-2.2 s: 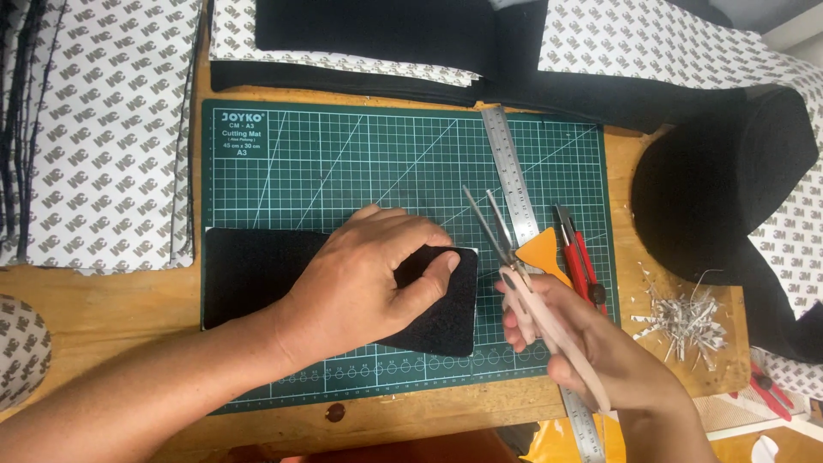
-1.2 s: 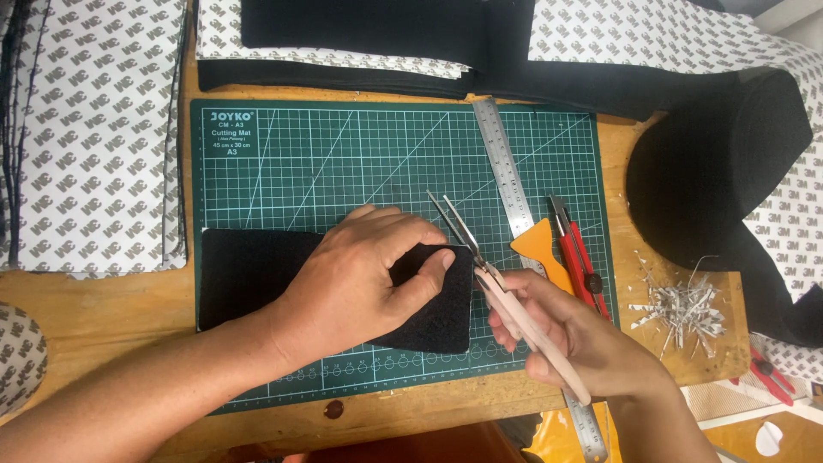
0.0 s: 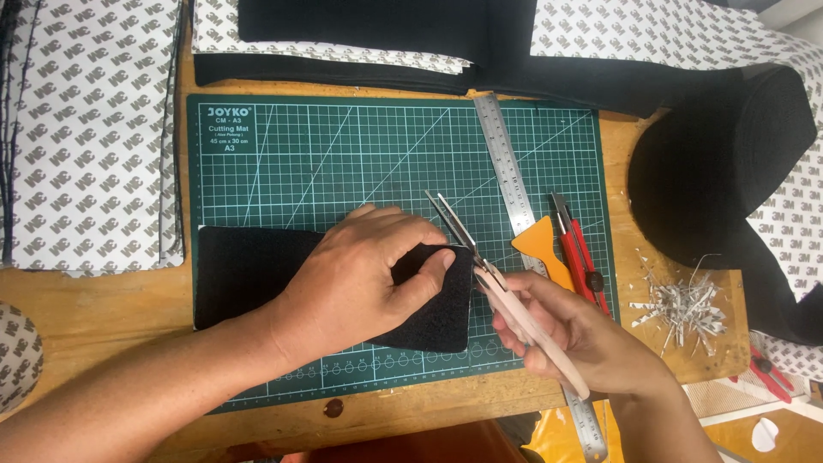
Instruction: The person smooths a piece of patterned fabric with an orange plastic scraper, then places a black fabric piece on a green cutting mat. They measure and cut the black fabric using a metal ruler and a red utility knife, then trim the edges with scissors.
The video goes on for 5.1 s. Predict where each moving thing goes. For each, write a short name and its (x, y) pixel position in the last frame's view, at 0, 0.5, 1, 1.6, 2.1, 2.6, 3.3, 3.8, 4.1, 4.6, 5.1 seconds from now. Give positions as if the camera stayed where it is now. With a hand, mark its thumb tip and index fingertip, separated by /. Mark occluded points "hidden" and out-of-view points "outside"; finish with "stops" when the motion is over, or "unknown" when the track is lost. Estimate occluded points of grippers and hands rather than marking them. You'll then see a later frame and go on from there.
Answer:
black rectangular fabric piece: (333, 287) (331, 289) (327, 290) (328, 290) (331, 302) (373, 306) (368, 272) (377, 270) stops
scissors with pale pink handles: (489, 275) (493, 281) (496, 288) (505, 289) (531, 257) (556, 214) (508, 155) (482, 200) (476, 200) stops
left hand: (447, 261)/(443, 254) (450, 267)/(443, 257) (448, 278)/(447, 269) (449, 277)/(441, 270) (449, 275)/(443, 265) (421, 212)/(418, 221) (395, 179)/(382, 175) (393, 177)/(375, 167) (399, 184)/(385, 180) stops
right hand: (525, 360)/(496, 288) (526, 365)/(503, 293) (522, 360)/(498, 299) (528, 363)/(504, 303) (533, 338)/(513, 280) (506, 280)/(515, 223) (502, 225)/(487, 174) (501, 281)/(455, 207) (493, 277)/(456, 209) (490, 280)/(454, 223) (490, 276)/(459, 224)

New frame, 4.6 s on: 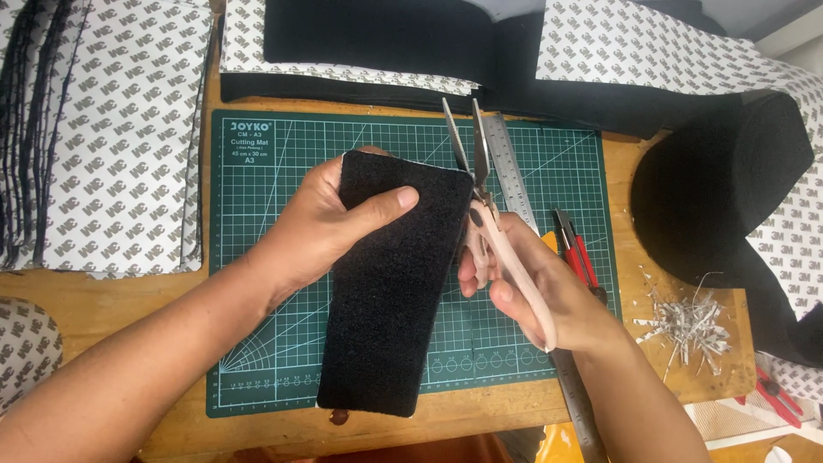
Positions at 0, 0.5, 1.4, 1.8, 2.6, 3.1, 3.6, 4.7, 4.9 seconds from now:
black rectangular fabric piece: (390, 283) (390, 282) (383, 280) (375, 281) (408, 214) (401, 251) (368, 253) (326, 253) (326, 253)
scissors with pale pink handles: (481, 216) (483, 213) (483, 213) (485, 210) (496, 199) (479, 210) (522, 181) (487, 231) (484, 230)
left hand: (411, 198)/(400, 192) (413, 196)/(403, 194) (408, 195)/(394, 192) (411, 194)/(396, 192) (357, 138)/(346, 116) (458, 265)/(471, 235) (420, 219)/(391, 208) (425, 211)/(406, 212) (426, 211)/(408, 209)
right hand: (498, 290)/(463, 236) (498, 286)/(467, 237) (491, 280)/(475, 230) (491, 277)/(487, 229) (476, 267)/(483, 213) (465, 276)/(475, 221) (487, 246)/(509, 215) (501, 300)/(479, 243) (498, 301)/(477, 242)

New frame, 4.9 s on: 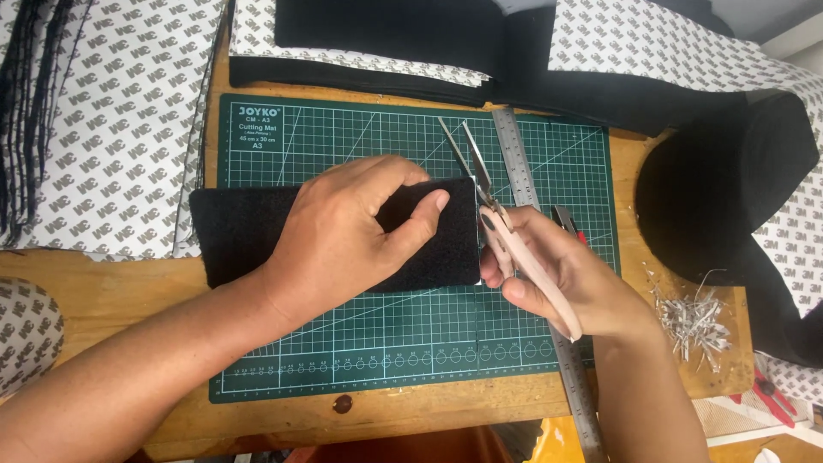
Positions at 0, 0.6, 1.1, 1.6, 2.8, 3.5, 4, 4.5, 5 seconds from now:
black rectangular fabric piece: (337, 237) (337, 238) (337, 238) (336, 239) (330, 250) stops
scissors with pale pink handles: (494, 220) (492, 220) (491, 218) (492, 220) (500, 227) (493, 239) (492, 235) stops
left hand: (439, 197)/(420, 195) (440, 200)/(423, 197) (442, 199)/(421, 198) (439, 201)/(420, 199) (454, 225)/(449, 214) (450, 218)/(457, 205) (449, 210)/(457, 207) stops
right hand: (507, 290)/(486, 232) (500, 289)/(485, 233) (499, 283)/(485, 236) (503, 284)/(489, 241) (519, 293)/(488, 240) (514, 306)/(482, 249) (506, 298)/(485, 251) (503, 292)/(484, 248) (503, 292)/(482, 252)

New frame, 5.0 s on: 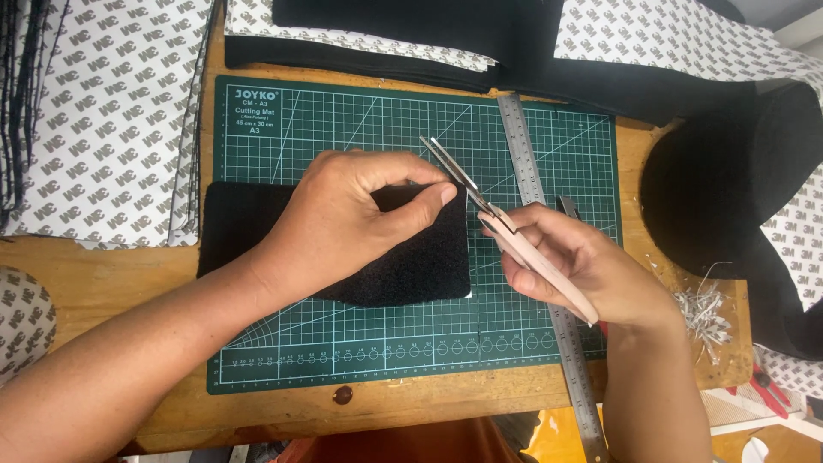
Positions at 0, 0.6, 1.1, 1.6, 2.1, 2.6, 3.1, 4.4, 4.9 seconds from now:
black rectangular fabric piece: (334, 242) (338, 245) (383, 271) (382, 242) (381, 226) (391, 230) stops
scissors with pale pink handles: (495, 223) (515, 189) (575, 157) (536, 169) (501, 188) (497, 186) (494, 185) (505, 187) (516, 193)
left hand: (450, 195)/(458, 197) (449, 190)/(455, 190) (456, 204)/(430, 191) (422, 158)/(415, 156) (412, 134)/(412, 126) (412, 134)/(406, 133) (415, 134)/(412, 132) (415, 138)/(410, 139) (417, 144)/(421, 137)
right hand: (509, 283)/(488, 242) (524, 250)/(499, 214) (518, 225)/(538, 167) (528, 232)/(503, 182) (507, 250)/(482, 199) (497, 247)/(477, 200) (494, 245)/(477, 200) (506, 243)/(494, 209) (517, 252)/(513, 208)

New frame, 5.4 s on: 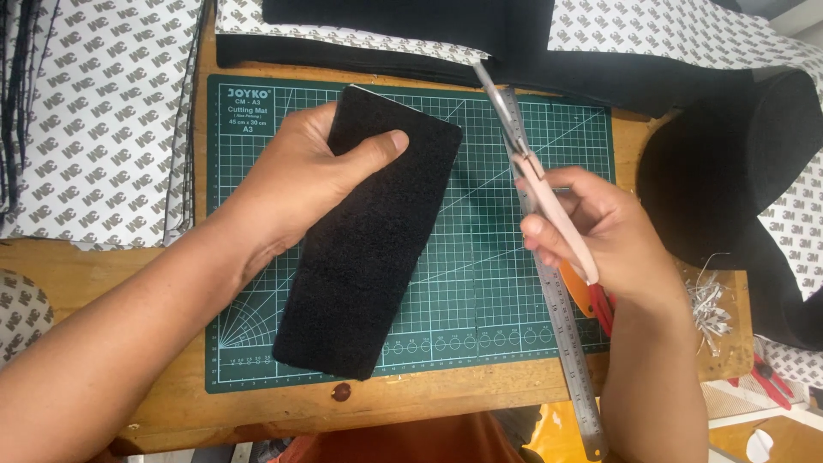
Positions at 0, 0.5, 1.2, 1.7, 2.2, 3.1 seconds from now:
black rectangular fabric piece: (368, 231) (373, 260) stops
scissors with pale pink handles: (529, 170) (504, 172) (481, 194) (476, 209) (480, 208) (480, 197)
left hand: (403, 139)/(406, 137) (397, 151)/(370, 77) (443, 214)/(443, 190) (437, 208)/(458, 197) (434, 204)/(452, 198) (414, 185)/(421, 188)
right hand: (525, 234)/(520, 193) (485, 227)/(518, 161) (508, 202)/(522, 158) (492, 213)/(510, 170) (509, 211)/(512, 167) (480, 220)/(520, 164)

